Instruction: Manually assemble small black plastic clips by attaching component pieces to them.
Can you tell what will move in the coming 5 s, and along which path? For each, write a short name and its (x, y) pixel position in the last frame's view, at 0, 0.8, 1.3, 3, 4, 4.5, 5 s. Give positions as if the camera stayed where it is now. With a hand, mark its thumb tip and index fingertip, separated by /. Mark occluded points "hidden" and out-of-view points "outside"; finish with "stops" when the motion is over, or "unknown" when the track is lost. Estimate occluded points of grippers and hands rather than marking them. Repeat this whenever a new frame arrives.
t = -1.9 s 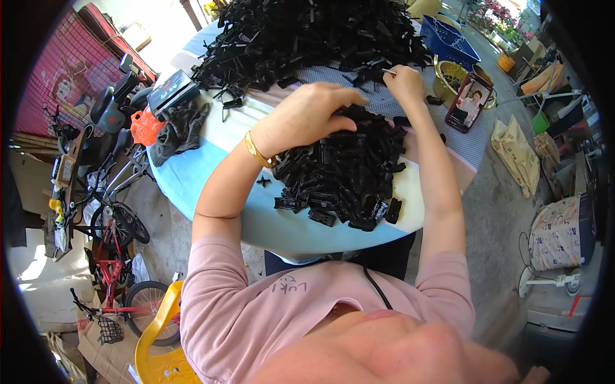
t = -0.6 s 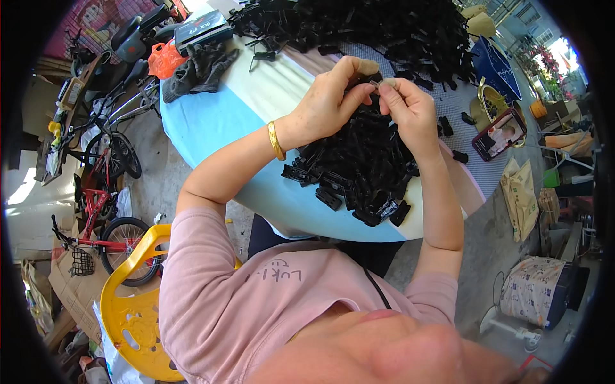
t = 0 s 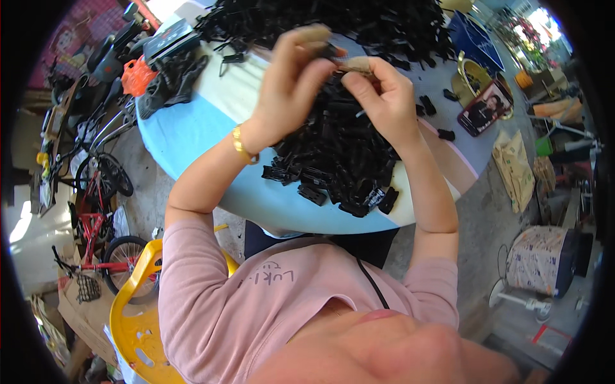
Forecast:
small knife with light blue handle: (361, 112) (370, 118) (360, 99) hidden (364, 119) (386, 118) (377, 123)
black plastic clip: (328, 51) (338, 74) (334, 71) hidden hidden hidden hidden
black plastic clip: hidden hidden hidden (330, 92) (326, 81) (356, 97) (346, 80)
left hand: (325, 61)/(328, 38) (342, 94)/(347, 61) (340, 86)/(344, 58) (329, 88)/(347, 74) (341, 92)/(339, 64) (317, 128)/(344, 53) (346, 94)/(344, 83)
right hand: (347, 74)/(346, 70) (359, 73)/(351, 73) (350, 78)/(338, 78) (355, 91)/(346, 65) (352, 83)/(342, 86) (366, 95)/(362, 76) (360, 84)/(352, 65)

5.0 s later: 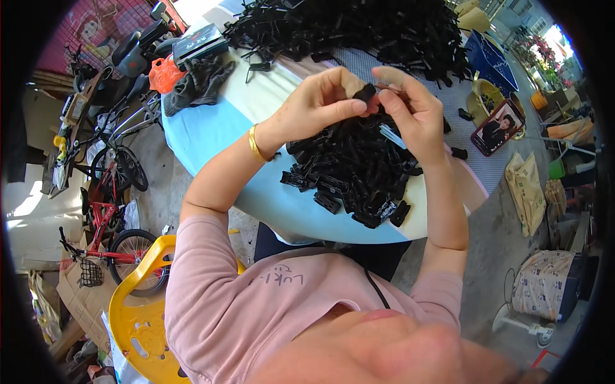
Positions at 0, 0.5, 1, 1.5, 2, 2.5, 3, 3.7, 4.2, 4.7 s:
small knife with light blue handle: (392, 135) (385, 138) (431, 122) (397, 74) (365, 93) (364, 91) (375, 108) (392, 137) (385, 137) (383, 138)
black plastic clip: hidden hidden hidden (395, 73) (350, 90) (350, 84) (347, 99) (362, 115) (358, 90) (355, 100)
left hand: (364, 107)/(362, 96) (357, 105)/(358, 84) (371, 118)/(373, 101) (353, 91)/(356, 78) (349, 102)/(365, 77) (358, 99)/(361, 72) (360, 107)/(358, 87) (345, 133)/(362, 96) (362, 104)/(358, 84) (360, 113)/(355, 93)
right hand: (378, 98)/(371, 80) (374, 98)/(370, 101) (409, 74)/(406, 66) (402, 82)/(398, 71) (363, 107)/(359, 100) (373, 92)/(362, 89) (371, 99)/(364, 100) (373, 117)/(368, 102) (378, 99)/(373, 99) (371, 107)/(367, 106)

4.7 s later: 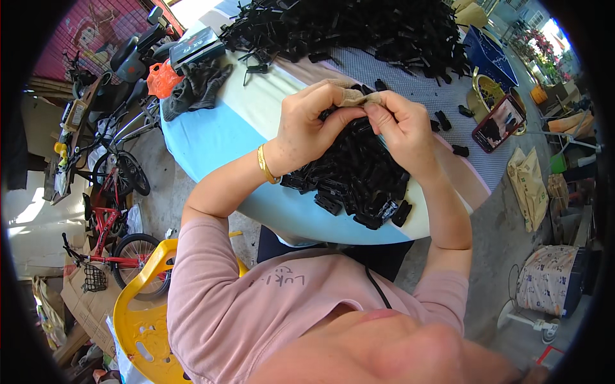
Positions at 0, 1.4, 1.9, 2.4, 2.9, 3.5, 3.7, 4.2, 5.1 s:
small knife with light blue handle: (381, 138) hidden (366, 103) (387, 140) (382, 122) (376, 100) (395, 104) (397, 136) (401, 133)
black plastic clip: hidden (345, 75) (346, 77) (348, 90) (340, 99) (357, 106) (366, 118) (360, 95) (358, 101)
left hand: (357, 113)/(351, 93) (344, 76)/(350, 55) (352, 95)/(357, 54) (360, 111)/(359, 81) (355, 104)/(349, 90) (357, 125)/(362, 70) (338, 148)/(363, 96) (361, 109)/(355, 96) (361, 115)/(360, 95)
right hand: (368, 107)/(364, 107) (360, 102)/(361, 97) (357, 104)/(359, 97) (369, 100)/(356, 98) (365, 102)/(354, 104) (364, 112)/(367, 96) (379, 117)/(375, 100) (388, 92)/(381, 89) (381, 100)/(374, 93)

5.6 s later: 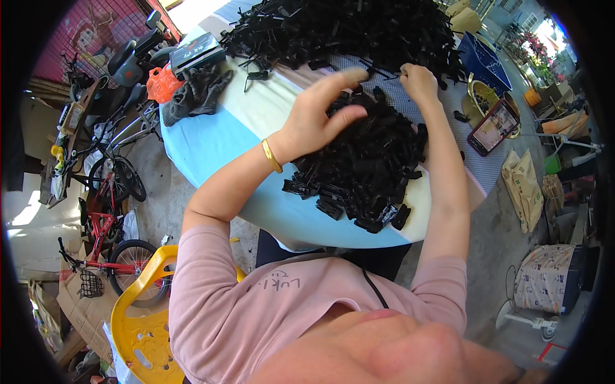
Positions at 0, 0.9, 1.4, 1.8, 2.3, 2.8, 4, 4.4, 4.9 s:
small knife with light blue handle: (398, 74) (384, 140) (385, 151) (388, 143) (393, 140) (386, 143) (384, 67) (385, 137) (378, 139)
black plastic clip: (386, 73) (348, 91) (339, 102) (347, 110) (364, 119) (353, 100) hidden hidden hidden
black plastic clip: hidden hidden hidden hidden hidden hidden (370, 72) (348, 85) (343, 88)
left hand: (359, 113)/(360, 75) (361, 108)/(353, 80) (357, 107)/(350, 91) (358, 118)/(356, 70) (362, 133)/(364, 118) (362, 111)/(359, 86) (344, 91)/(352, 56) (359, 110)/(356, 60) (354, 105)/(355, 78)
right hand: (406, 74)/(404, 70) (365, 97)/(354, 94) (364, 104)/(354, 104) (359, 116)/(361, 101) (374, 120)/(367, 105) (371, 103)/(369, 105) (380, 74)/(381, 73) (359, 100)/(355, 100) (361, 95)/(352, 95)

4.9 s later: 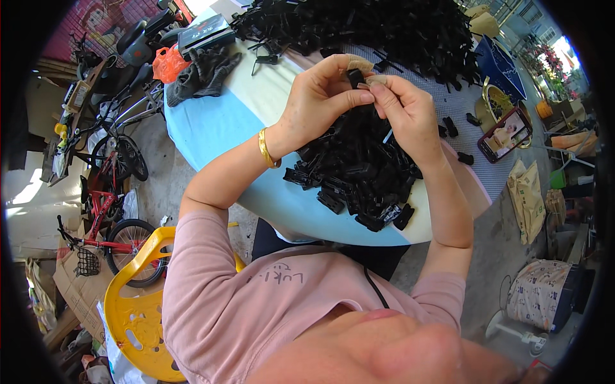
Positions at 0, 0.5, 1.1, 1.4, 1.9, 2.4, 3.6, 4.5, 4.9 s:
small knife with light blue handle: (388, 135) (385, 135) (401, 131) (396, 130) (391, 138) (419, 63) (397, 133) (392, 140) (397, 131)
black plastic clip: (356, 78) (351, 84) (376, 104) (370, 90) (358, 89) hidden hidden hidden hidden
black plastic clip: hidden hidden hidden hidden hidden hidden (356, 77) (352, 88) (370, 101)
left hand: (366, 97)/(369, 68) (367, 95)/(365, 67) (354, 122)/(377, 78) (370, 107)/(368, 100) (367, 99)/(363, 84) (379, 123)/(385, 102) (365, 97)/(368, 68) (372, 101)/(365, 80) (366, 125)/(383, 62)
right hand: (374, 88)/(364, 86) (374, 87)/(366, 88) (390, 102)/(383, 83) (386, 94)/(377, 79) (378, 94)/(374, 100) (409, 66)/(414, 64) (382, 86)/(376, 79) (376, 93)/(368, 91) (379, 105)/(380, 86)

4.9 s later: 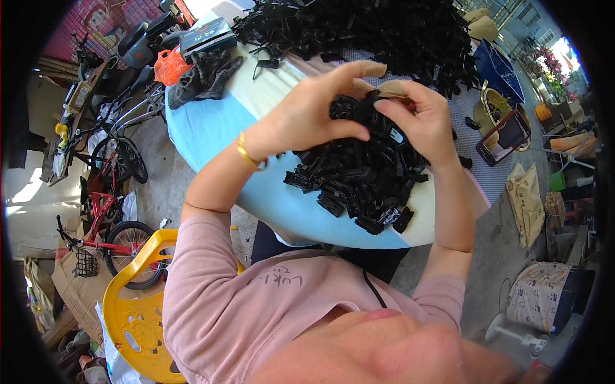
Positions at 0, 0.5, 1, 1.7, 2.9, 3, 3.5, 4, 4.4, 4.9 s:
small knife with light blue handle: (396, 134) (401, 138) (395, 144) (412, 86) (382, 127) (381, 127) (381, 125) (392, 134) (396, 131) (394, 144)
black plastic clip: (369, 106) (371, 110) (364, 93) hidden hidden hidden hidden hidden hidden hidden
black plastic clip: hidden hidden hidden (406, 86) (357, 84) (356, 87) (355, 87) (371, 116) (368, 91) (362, 96)
left hand: (365, 129)/(382, 66) (370, 122)/(372, 112) (365, 107)/(367, 85) (378, 151)/(392, 134) (363, 103)/(366, 75) (368, 105)/(365, 85) (370, 102)/(362, 64) (351, 136)/(380, 89) (371, 108)/(369, 99) (369, 109)/(364, 92)
right hand: (378, 109)/(379, 91) (384, 112)/(379, 102) (379, 100)/(377, 102) (412, 87)/(413, 77) (375, 96)/(365, 94) (375, 96)/(365, 95) (370, 94)/(364, 87) (386, 115)/(380, 97) (391, 96)/(384, 88) (380, 100)/(377, 105)

